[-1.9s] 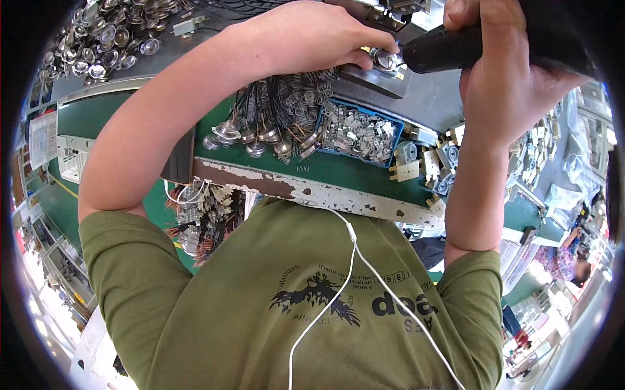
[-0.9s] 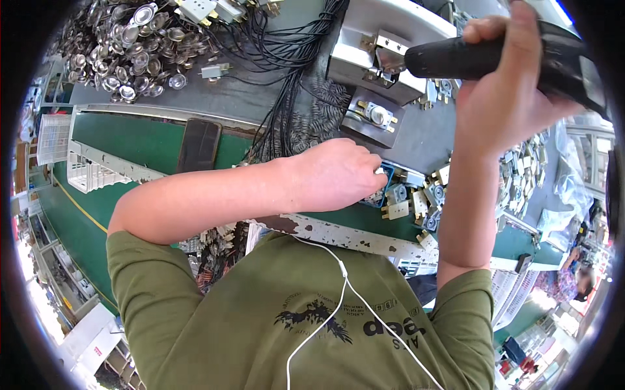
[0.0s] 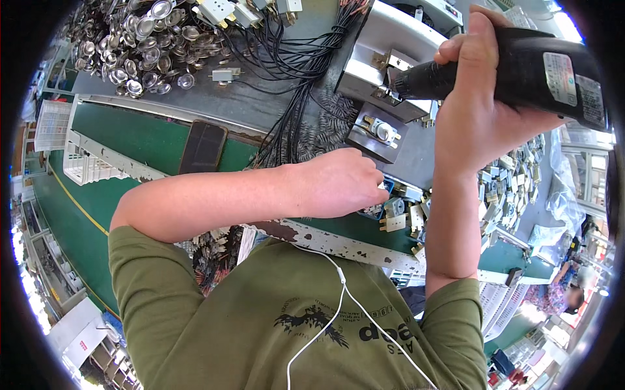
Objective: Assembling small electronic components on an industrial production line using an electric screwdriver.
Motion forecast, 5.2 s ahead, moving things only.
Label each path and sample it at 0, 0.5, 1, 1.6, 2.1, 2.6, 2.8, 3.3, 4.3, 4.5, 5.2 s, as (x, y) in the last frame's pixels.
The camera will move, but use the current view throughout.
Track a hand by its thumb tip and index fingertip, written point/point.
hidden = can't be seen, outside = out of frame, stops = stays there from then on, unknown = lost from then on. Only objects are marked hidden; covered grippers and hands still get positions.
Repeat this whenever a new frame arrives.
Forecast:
black electric screwdriver: (503, 74) (500, 113) (479, 90) (462, 86) (467, 87) (432, 80) (431, 78) (436, 83) (473, 59) stops
thermostat switch with metal disc and wire: (382, 130) (382, 130) (382, 130) (382, 130) (382, 130) (382, 130) (382, 130) (382, 130) (315, 43) (303, 33) (266, 4)
left hand: (360, 200)/(366, 195) (365, 136)/(363, 130) (359, 135)/(361, 129) (358, 133)/(362, 129) (358, 133)/(362, 129) (364, 130)/(364, 110) (362, 133)/(363, 115) (360, 138)/(362, 117) (308, 70)/(317, 13) (363, 141)/(387, 132) (274, 31)/(279, 10)
right hand: (483, 30)/(520, 34) (476, 59)/(500, 53) (431, 50)/(464, 35) (426, 43)/(476, 32) (424, 39)/(471, 32) (410, 38)/(462, 7) (409, 41)/(429, 36) (406, 45)/(448, 15) (465, 136)/(469, 122) (466, 136)/(466, 120) (456, 157)/(464, 129)

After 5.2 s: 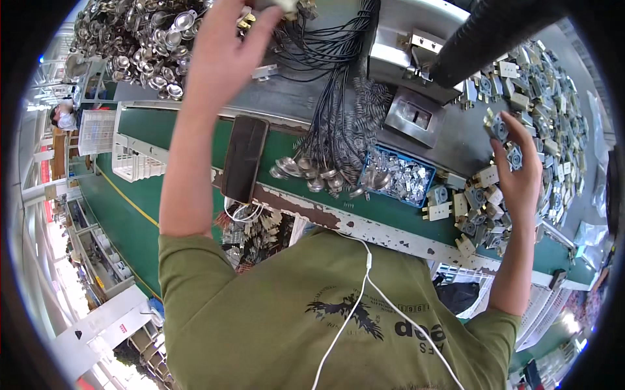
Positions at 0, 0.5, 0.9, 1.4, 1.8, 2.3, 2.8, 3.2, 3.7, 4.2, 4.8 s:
thermostat switch with metal disc and wire: (280, 6) (226, 57) stops
thermostat switch body with brass terminals: (496, 127) (451, 128) (415, 107) (412, 110) (418, 115) (418, 115) (418, 115) (418, 115) (413, 111) (416, 109) (420, 116)
round metal sensor with black wire: hidden (373, 180) (373, 180) (373, 180) hidden hidden hidden (440, 146) (430, 170) stops
small coil spring: hidden hidden hidden hidden (330, 60) (345, 57) (345, 61) (369, 75) (401, 97) (391, 95) hidden
left hand: (293, 29)/(295, 10) (302, 105)/(303, 91) (310, 107)/(310, 96) (329, 90)/(338, 74) (330, 76)/(339, 58) (346, 67)/(355, 56) (346, 71)/(351, 63) (392, 100)/(401, 92) (392, 98)/(396, 89) (383, 95)/(382, 87) (412, 115)/(414, 108)
right hand: (497, 142)/(502, 111) (456, 147)/(455, 112) (425, 123)/(418, 94) (422, 125)/(416, 103) (370, 161)/(373, 136) (364, 155)/(374, 146) (421, 156)/(420, 140) (430, 147)/(438, 132) (418, 130)/(420, 111) (422, 124)/(423, 108) (421, 165)/(429, 156)

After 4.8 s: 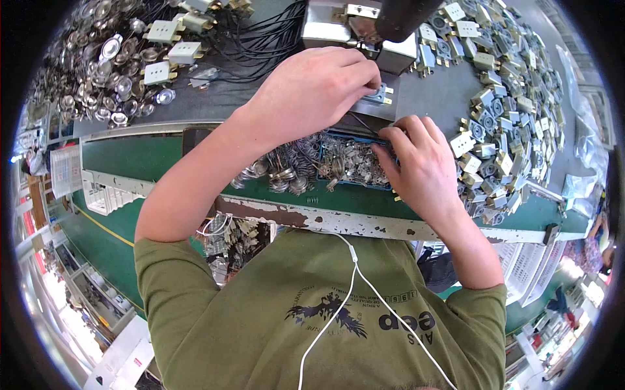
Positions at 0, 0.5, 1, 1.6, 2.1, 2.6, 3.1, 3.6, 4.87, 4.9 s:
black electric screwdriver: (406, 13) (406, 13) (406, 13) (406, 13) (406, 13) (406, 13) (406, 13) (496, 21) (449, 2) (458, 11)
round metal sensor with black wire: (398, 151) (402, 153) (407, 142) (413, 73) (387, 106) (375, 113) (363, 90) (368, 89) stops
left hand: (364, 92)/(364, 84) (363, 91)/(362, 82) (368, 111)/(371, 95) (354, 100)/(364, 89) (343, 107)/(337, 99) (352, 126)/(364, 102) (356, 97)/(372, 81) stops
right hand: (383, 144)/(391, 133) (375, 168)/(384, 137) (397, 147)/(401, 123) (427, 83)/(412, 50) (384, 115)/(378, 82) (452, 80)/(448, 47) (528, 19)/(529, 0) unknown

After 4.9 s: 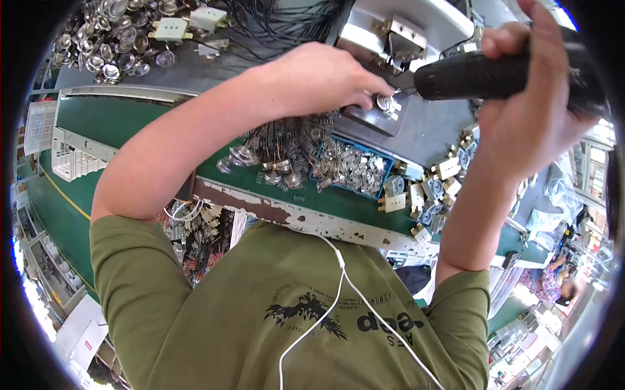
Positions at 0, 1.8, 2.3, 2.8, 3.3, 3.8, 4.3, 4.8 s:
black electric screwdriver: (510, 74) (495, 105) (527, 72) (523, 47) (510, 33) (511, 93) (493, 68) (443, 60)
left hand: (361, 106)/(382, 94) (362, 156)/(371, 156) (367, 173)/(371, 168) (362, 175)/(366, 170) (362, 170)/(368, 166) (363, 109)/(363, 99) (354, 107)/(358, 103) (360, 103)/(364, 84)
right hand: outside (541, 90)/(549, 76) unknown

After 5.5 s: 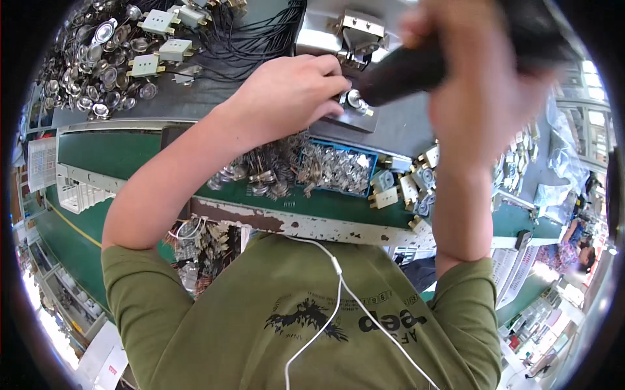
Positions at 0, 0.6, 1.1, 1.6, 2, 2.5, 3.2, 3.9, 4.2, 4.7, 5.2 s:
black electric screwdriver: (464, 51) (384, 26) stops
thermostat switch body with brass terminals: hidden hidden hidden (417, 115) (353, 94) (357, 97) (355, 98) (360, 103) stops
round metal sensor with black wire: hidden hidden hidden hidden hidden hidden (303, 179) (303, 179) (319, 184) (358, 172) (391, 162)
small coil spring: hidden hidden hidden hidden hidden (275, 109) (263, 93) (261, 75) (265, 77) (262, 56) hidden
left hand: (338, 111)/(341, 89) (307, 59)/(330, 36) (269, 131)/(282, 116) (279, 223)/(284, 211) (291, 198)/(307, 187) (268, 117)/(280, 102) (265, 107)/(278, 85) (260, 83)/(268, 63) (262, 83)/(272, 66) (266, 63)/(266, 51) (355, 104)/(354, 94)
right hand: outside (453, 76)/(471, 57) (427, 100)/(428, 85) (423, 131)/(423, 105) (366, 111)/(364, 93) (370, 113)/(365, 96) (366, 110)/(362, 91) (344, 191)/(330, 179) (328, 209)/(327, 186) (400, 136)/(391, 118) (371, 158)/(368, 123)

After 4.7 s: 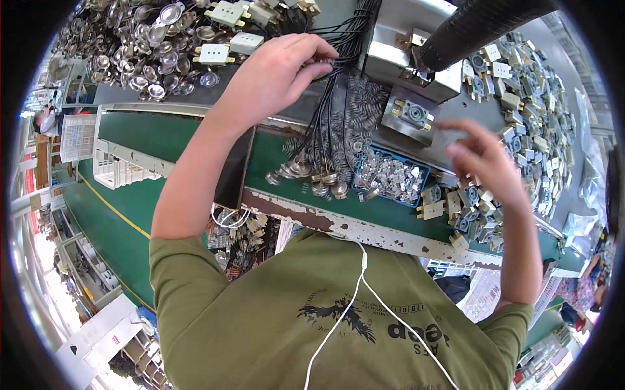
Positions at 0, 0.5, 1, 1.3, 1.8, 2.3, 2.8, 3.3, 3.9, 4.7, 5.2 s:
black electric screwdriver: (478, 26) (478, 26) (478, 26) (478, 26) (478, 26) (478, 26) (478, 26) (478, 26) (478, 26) (526, 48) (519, 29)
round metal sensor with black wire: (408, 179) (437, 173) (445, 175) (445, 175) (462, 137) (431, 129) (416, 140) (416, 137) (408, 111) (411, 114) (415, 115)
left hand: (327, 69)/(328, 57) (409, 114)/(408, 106) (405, 111)/(406, 104) (407, 112)/(408, 106) (407, 129)/(410, 113) (386, 114)/(394, 111) (397, 145)/(385, 125) (387, 146)/(399, 130) (396, 119)/(404, 101) (394, 115)/(404, 104) (401, 120)/(405, 105)
right hand: (448, 148)/(440, 130) (419, 167)/(419, 134) (423, 185)/(438, 149) (424, 185)/(443, 153) (451, 141)/(461, 115) (434, 127)/(419, 112) (416, 151)/(410, 125) (435, 146)/(425, 115) (555, 96)/(564, 66) (533, 8)/(539, 4) outside

